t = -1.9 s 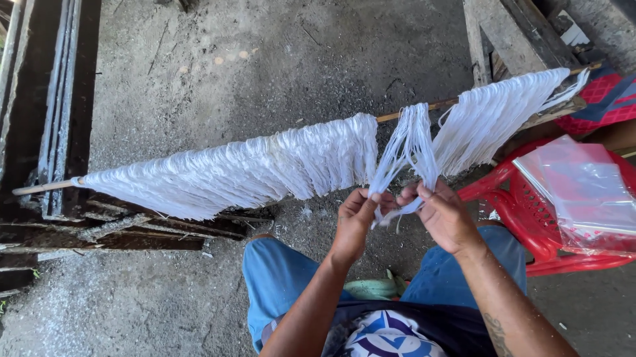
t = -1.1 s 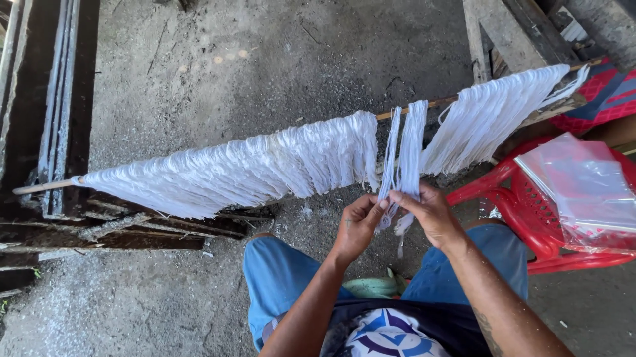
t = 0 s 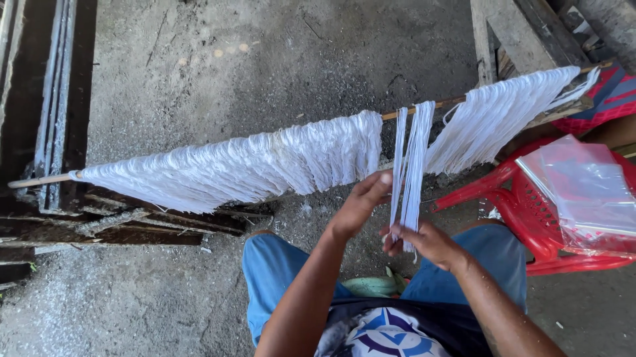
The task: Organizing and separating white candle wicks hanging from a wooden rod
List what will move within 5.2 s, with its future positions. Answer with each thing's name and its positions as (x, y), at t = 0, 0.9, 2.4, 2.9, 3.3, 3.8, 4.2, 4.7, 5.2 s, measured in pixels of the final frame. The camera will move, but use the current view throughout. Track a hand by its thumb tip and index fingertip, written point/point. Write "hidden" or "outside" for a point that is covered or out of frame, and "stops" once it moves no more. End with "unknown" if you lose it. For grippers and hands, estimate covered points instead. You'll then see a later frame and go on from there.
small bunch of white wicks: (411, 167) (413, 142) (472, 146) hidden hidden hidden hidden hidden hidden
small bunch of white wicks: hidden hidden hidden hidden (404, 136) (412, 115) (400, 132) (377, 140) (374, 142)
large bunch of white wicks: (250, 167) (250, 167) (250, 167) (250, 167) (250, 167) (250, 167) (223, 174) (200, 176) (210, 174)
left hand: (391, 178)/(399, 175) (391, 174)/(392, 174) (388, 198)/(396, 189) (366, 123)/(370, 107) (364, 125)/(367, 100) (381, 123)/(360, 107) (328, 144)/(316, 120) (322, 139)/(302, 124) (337, 128)/(331, 123)
right hand: (393, 226)/(381, 233) (458, 183)/(458, 207) (476, 179)/(471, 189) (405, 181)/(402, 176) (420, 124)/(422, 121) (446, 83)/(428, 92) (436, 91)/(424, 100) (404, 115)/(397, 115) (377, 128)/(373, 124)

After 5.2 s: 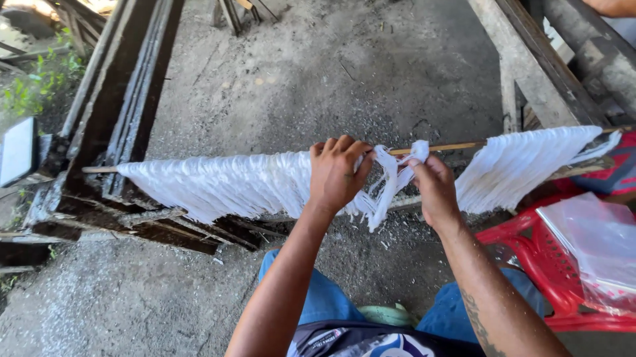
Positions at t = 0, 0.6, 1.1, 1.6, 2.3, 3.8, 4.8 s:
small bunch of white wicks: (405, 174) (418, 179) (426, 176) (420, 181) (446, 193) (413, 197) (420, 187)
left hand: (374, 157)/(368, 151) (367, 164)/(367, 152) (364, 166)/(364, 149) (374, 168)/(372, 143) (370, 204)/(370, 190) (399, 241)/(399, 234) (378, 229)/(377, 239)
right hand: (410, 161)/(405, 157) (437, 158)/(430, 155) (439, 164)/(430, 167) (412, 198)/(398, 195) (454, 217)/(440, 219) (424, 232)/(422, 224) (465, 211)/(458, 217)

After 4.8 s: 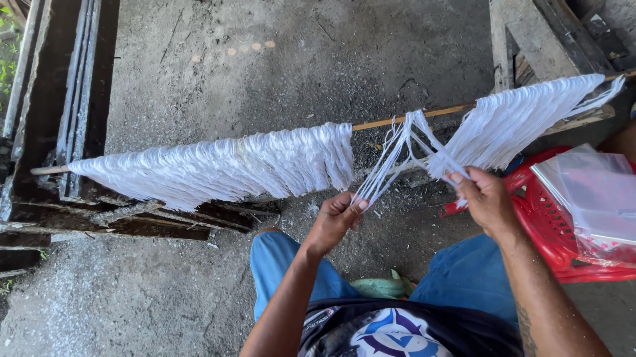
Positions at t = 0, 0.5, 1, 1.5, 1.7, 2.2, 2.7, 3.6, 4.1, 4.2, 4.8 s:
small bunch of white wicks: (407, 154) (405, 168) (416, 160) (403, 173) (403, 162) (405, 162) (403, 164) (403, 156) (407, 163) (405, 169) (418, 162)
left hand: (366, 203)/(365, 212) (395, 221)/(397, 235) (372, 216)/(379, 219) (384, 183)/(391, 176) (404, 191)/(406, 176) (406, 193)/(402, 192) (382, 180)/(389, 179) (383, 190)/(395, 196) (404, 184)/(408, 187) (409, 187)/(412, 188) (383, 184)/(400, 190)
right hand: (456, 175)/(449, 182) (398, 214)/(397, 223) (435, 204)/(434, 202) (391, 239)/(386, 249) (395, 248)/(395, 242) (421, 188)/(421, 189) (449, 179)/(434, 173) (467, 181)/(451, 190) (407, 229)/(397, 230) (401, 242)/(396, 237) (416, 178)/(415, 173)

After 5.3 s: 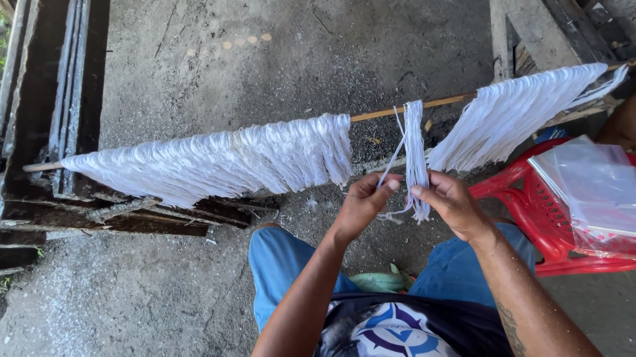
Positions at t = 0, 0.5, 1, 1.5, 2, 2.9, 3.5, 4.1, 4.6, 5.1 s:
small bunch of white wicks: hidden hidden hidden hidden hidden hidden (389, 147) (386, 173) (392, 156) (391, 166)
left hand: (397, 182)/(401, 176) (383, 181)/(385, 182) (398, 214)/(397, 211) (407, 215)/(405, 204) (405, 243)/(401, 262) (334, 127)/(338, 116) (324, 126)/(334, 114) (386, 194)/(385, 188) (363, 191)/(360, 194) (364, 194)/(369, 196)
right hand: (409, 190)/(409, 189) (441, 179)/(440, 178) (394, 206)/(386, 199) (393, 221)/(392, 233) (405, 215)/(388, 222) (382, 164)/(379, 153) (384, 156)/(369, 157) (399, 205)/(392, 195) (431, 185)/(429, 183) (407, 199)/(388, 192)

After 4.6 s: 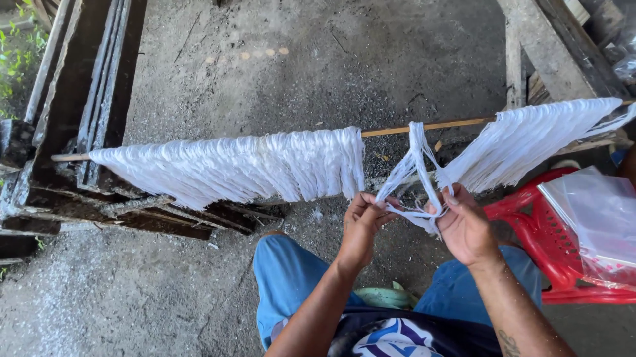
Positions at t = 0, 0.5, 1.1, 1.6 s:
small bunch of white wicks: (412, 169) (410, 178) stops
left hand: (382, 201)/(378, 204) (382, 204)/(387, 207) (407, 210)/(399, 208) (410, 219)/(403, 213)
right hand: (449, 200)/(447, 197) (425, 212)/(406, 204) (413, 237)/(402, 244) (406, 210)/(405, 204)

